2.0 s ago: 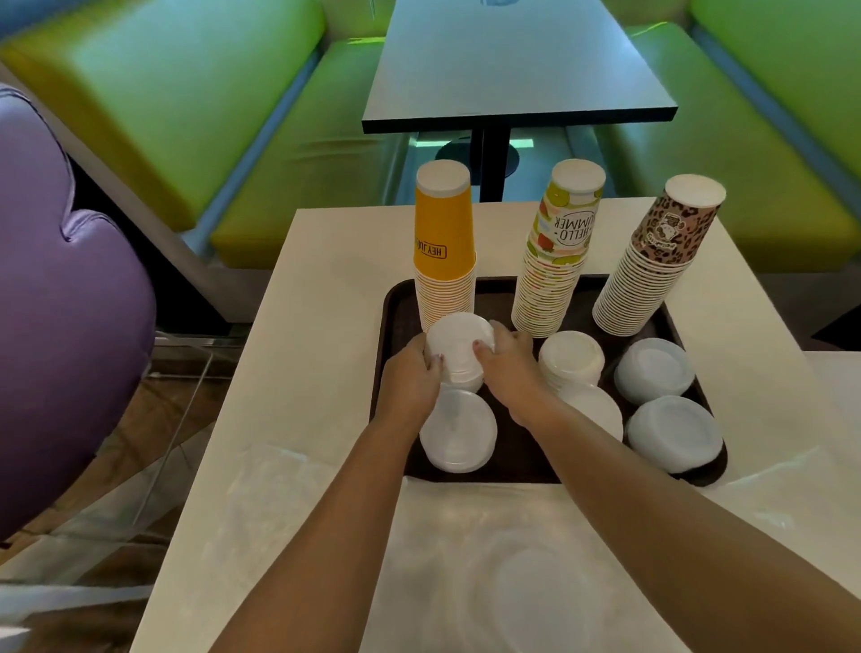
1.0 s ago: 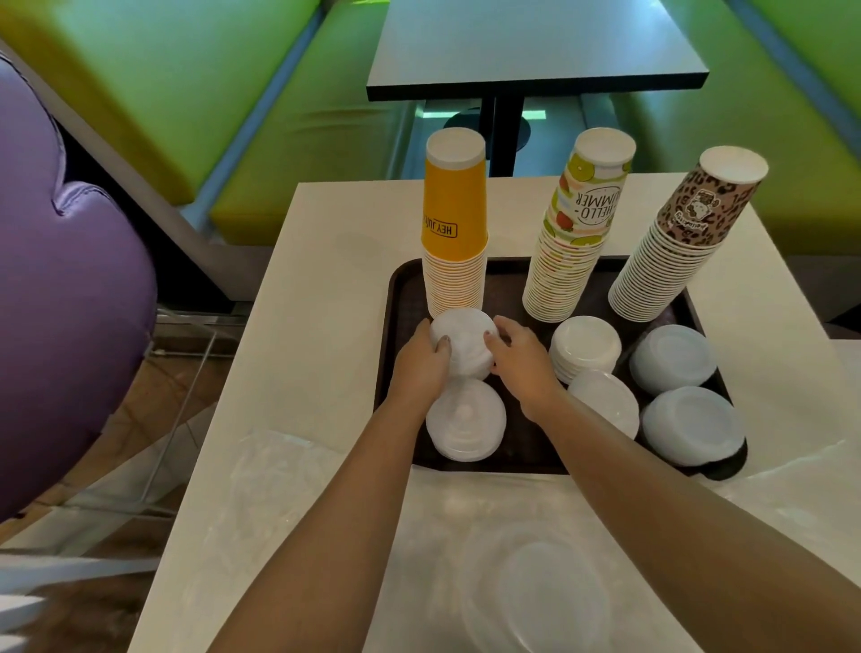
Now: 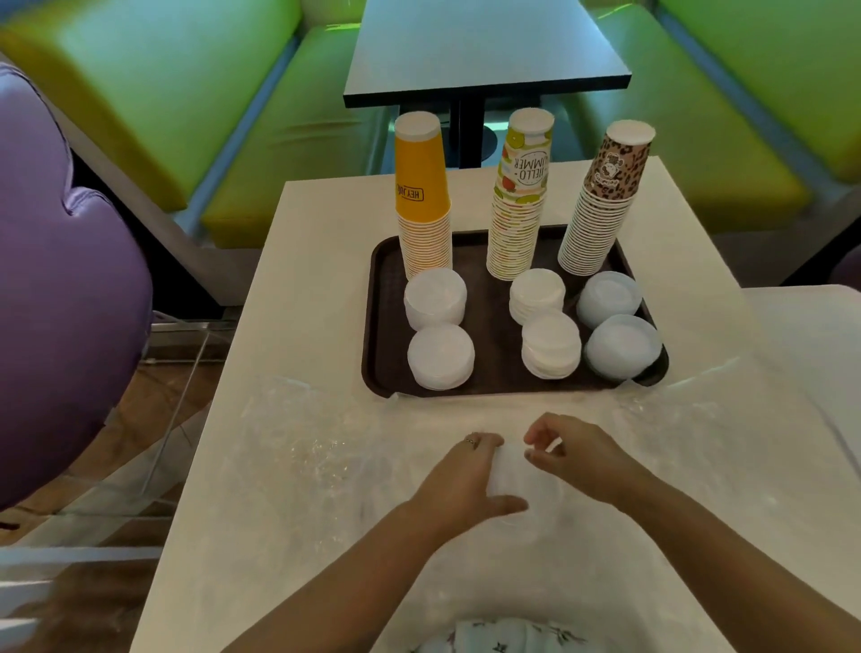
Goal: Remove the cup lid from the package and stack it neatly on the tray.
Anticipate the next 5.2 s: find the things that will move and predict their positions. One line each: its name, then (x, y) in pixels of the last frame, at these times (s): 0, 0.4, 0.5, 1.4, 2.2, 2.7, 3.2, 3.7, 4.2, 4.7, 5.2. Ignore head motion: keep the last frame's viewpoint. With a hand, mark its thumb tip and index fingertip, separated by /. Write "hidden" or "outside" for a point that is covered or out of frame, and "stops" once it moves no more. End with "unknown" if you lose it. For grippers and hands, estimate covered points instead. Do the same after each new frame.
stack of translucent white cup lids: (518, 478) (518, 491) (522, 495) (522, 308) (445, 343) (444, 346) (453, 341) (446, 343) (444, 340) (447, 339) (443, 346)
clear plastic bag: (511, 525) (510, 534) (511, 535) (510, 507) (463, 472) stops
left hand: (530, 500)/(506, 430) (533, 526)/(498, 434) (533, 530)/(496, 427) (507, 501)/(491, 450) (421, 325)/(413, 318) (423, 326)/(401, 314) (472, 363)/(444, 306) (460, 362)/(433, 314) (461, 367)/(429, 315) (463, 359)/(434, 314) (452, 297)/(411, 265)
right hand: (521, 450)/(524, 438) (513, 497)/(507, 439) (510, 503)/(495, 442) (551, 296)/(542, 286) (463, 312)/(467, 310) (467, 313)/(465, 307) (468, 349)/(473, 316) (445, 377)/(467, 309) (417, 365)/(457, 303) (418, 364)/(460, 296) (421, 367)/(467, 295)

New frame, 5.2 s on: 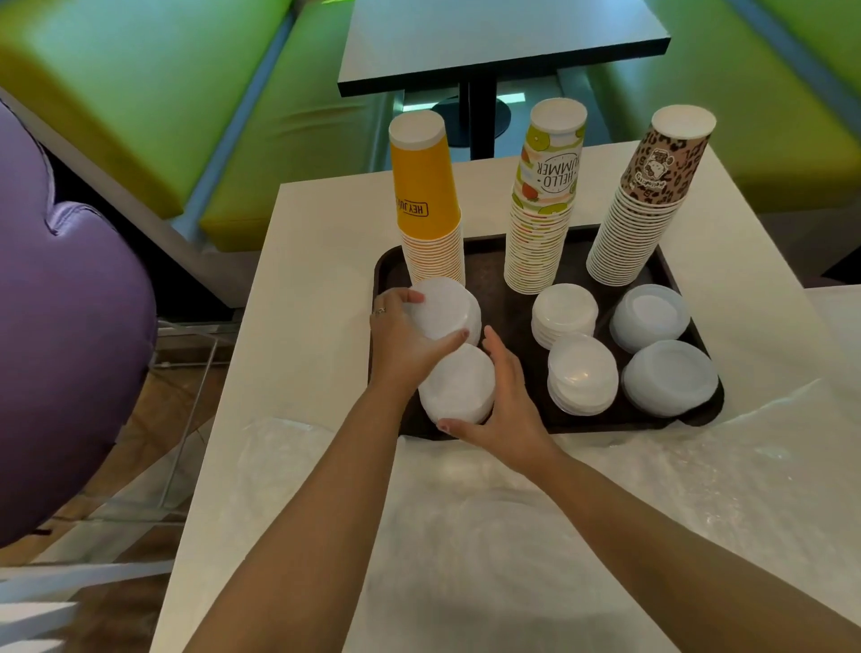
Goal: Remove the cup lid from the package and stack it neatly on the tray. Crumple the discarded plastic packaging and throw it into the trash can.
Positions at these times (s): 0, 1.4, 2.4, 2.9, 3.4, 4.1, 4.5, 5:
clear plastic bag: (484, 552) (508, 579) (579, 534) (612, 550) (661, 585) (677, 549) (668, 465) (681, 511)
left hand: (466, 326)/(418, 289) (505, 586)/(512, 555) (504, 457)/(544, 509) (423, 473)/(445, 515) (669, 611)/(674, 535) (625, 628)/(641, 514) (645, 540)/(659, 539) (699, 524)/(732, 518)
right hand: (432, 413)/(484, 325) (552, 377)/(529, 366) (639, 478)/(645, 495) (785, 457)/(775, 469) (638, 482)/(638, 509) (689, 435)/(694, 469) (773, 492)/(833, 356) (658, 594)/(697, 436)

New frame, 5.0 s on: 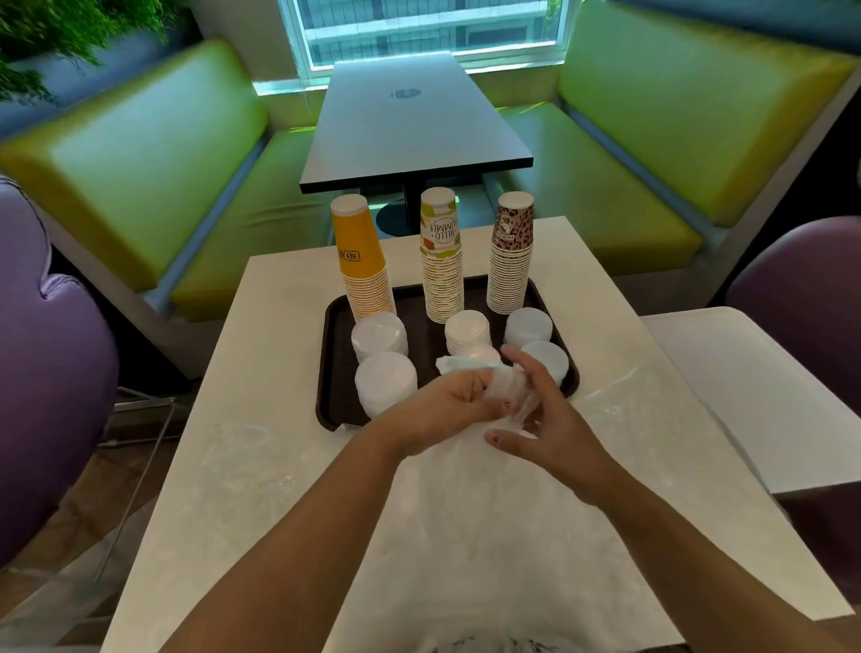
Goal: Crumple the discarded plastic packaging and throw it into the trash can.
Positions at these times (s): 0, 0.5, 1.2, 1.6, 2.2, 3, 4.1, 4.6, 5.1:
clear plastic bag: (495, 390) (532, 393) (549, 407) (588, 435) (713, 455) outside hidden hidden hidden
left hand: (510, 401)/(527, 395) (510, 388)/(495, 351) (536, 393)/(548, 372) (561, 408)/(586, 407) (706, 451)/(710, 455) outside outside (805, 504)/(815, 481) (576, 499)/(541, 430)
right hand: (484, 437)/(501, 348) (519, 419)/(515, 395) (599, 388)/(550, 383) (615, 434)/(618, 424) (714, 457)/(728, 430) outside outside (841, 526)/(835, 506) (567, 511)/(564, 466)

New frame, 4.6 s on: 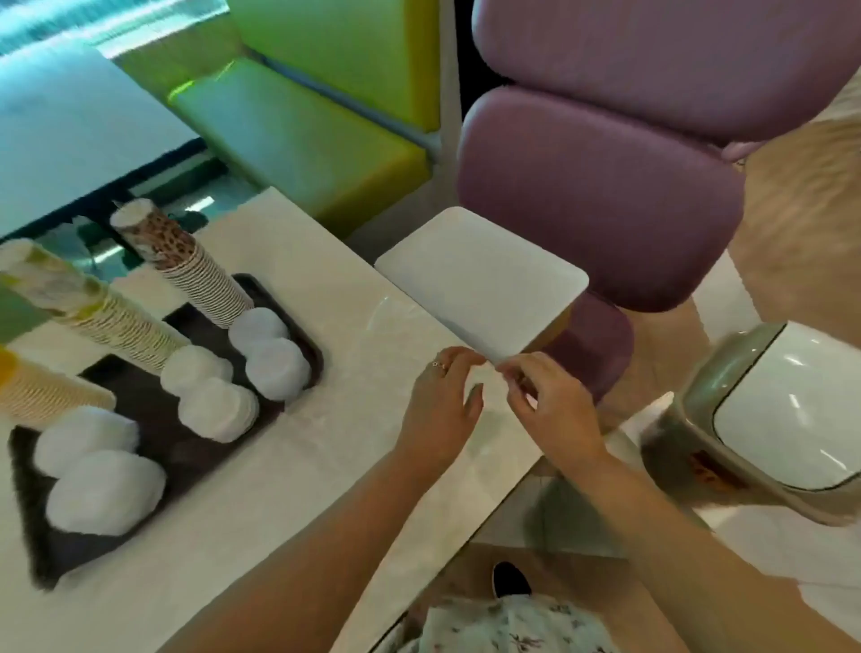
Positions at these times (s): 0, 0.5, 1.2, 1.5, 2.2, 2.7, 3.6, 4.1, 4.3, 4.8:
clear plastic bag: (316, 505) (316, 505) (316, 505) (200, 612) outside (33, 529) (75, 496) (107, 508) (91, 500) (110, 482)
left hand: (480, 379)/(482, 354) (326, 492)/(281, 443) (276, 517)/(263, 483) (248, 496)/(248, 492) (181, 493)/(177, 425) (129, 414)/(159, 413) (153, 424)/(134, 382) (205, 446)/(163, 363) (249, 440)/(241, 415) (217, 418)/(217, 387)
right hand: (507, 380)/(498, 367) (332, 504)/(314, 463) (300, 508)/(320, 483) (298, 501)/(307, 493) (197, 393)/(138, 403) (201, 418)/(275, 340) (263, 392)/(253, 339) (247, 359)/(241, 369) (198, 376)/(184, 368) (264, 413)/(262, 384)

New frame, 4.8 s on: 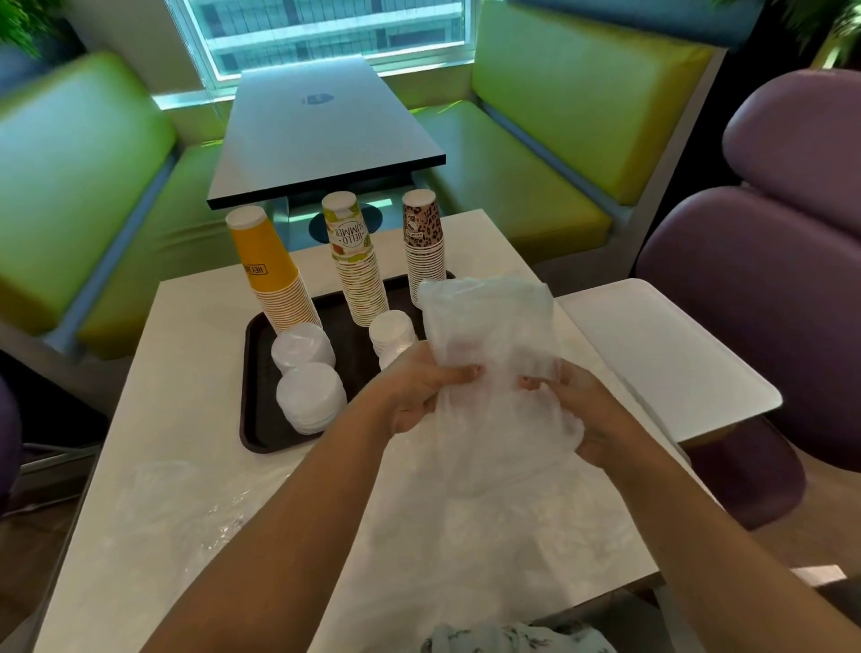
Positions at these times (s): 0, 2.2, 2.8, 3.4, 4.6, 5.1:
clear plastic bag: (495, 380) (557, 392) (610, 395) (662, 372) outside outside
left hand: (483, 372)/(486, 349) (507, 374)/(533, 365) (586, 394)/(594, 352) (637, 364)/(626, 334) outside outside
right hand: (513, 385)/(506, 362) (570, 372)/(554, 366) (614, 389)/(606, 368) (633, 386)/(706, 327) outside outside

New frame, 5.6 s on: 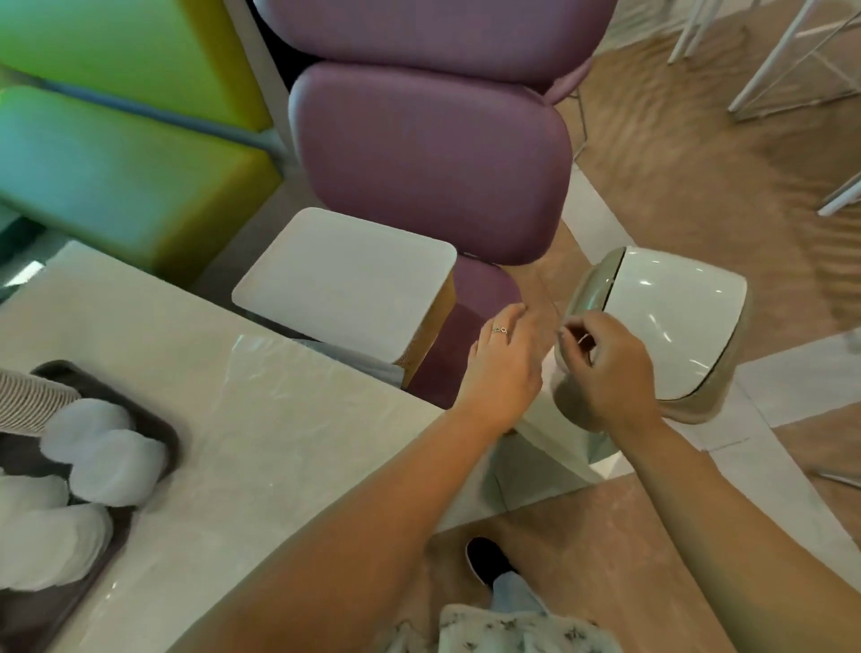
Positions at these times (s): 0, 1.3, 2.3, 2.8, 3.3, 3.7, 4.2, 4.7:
left hand: (537, 357)/(531, 308) outside/(78, 649) outside outside outside outside outside outside/(4, 569)
right hand: (560, 329)/(559, 327) (213, 583)/(191, 581) outside outside outside (16, 496)/outside outside (38, 569)/(47, 537)

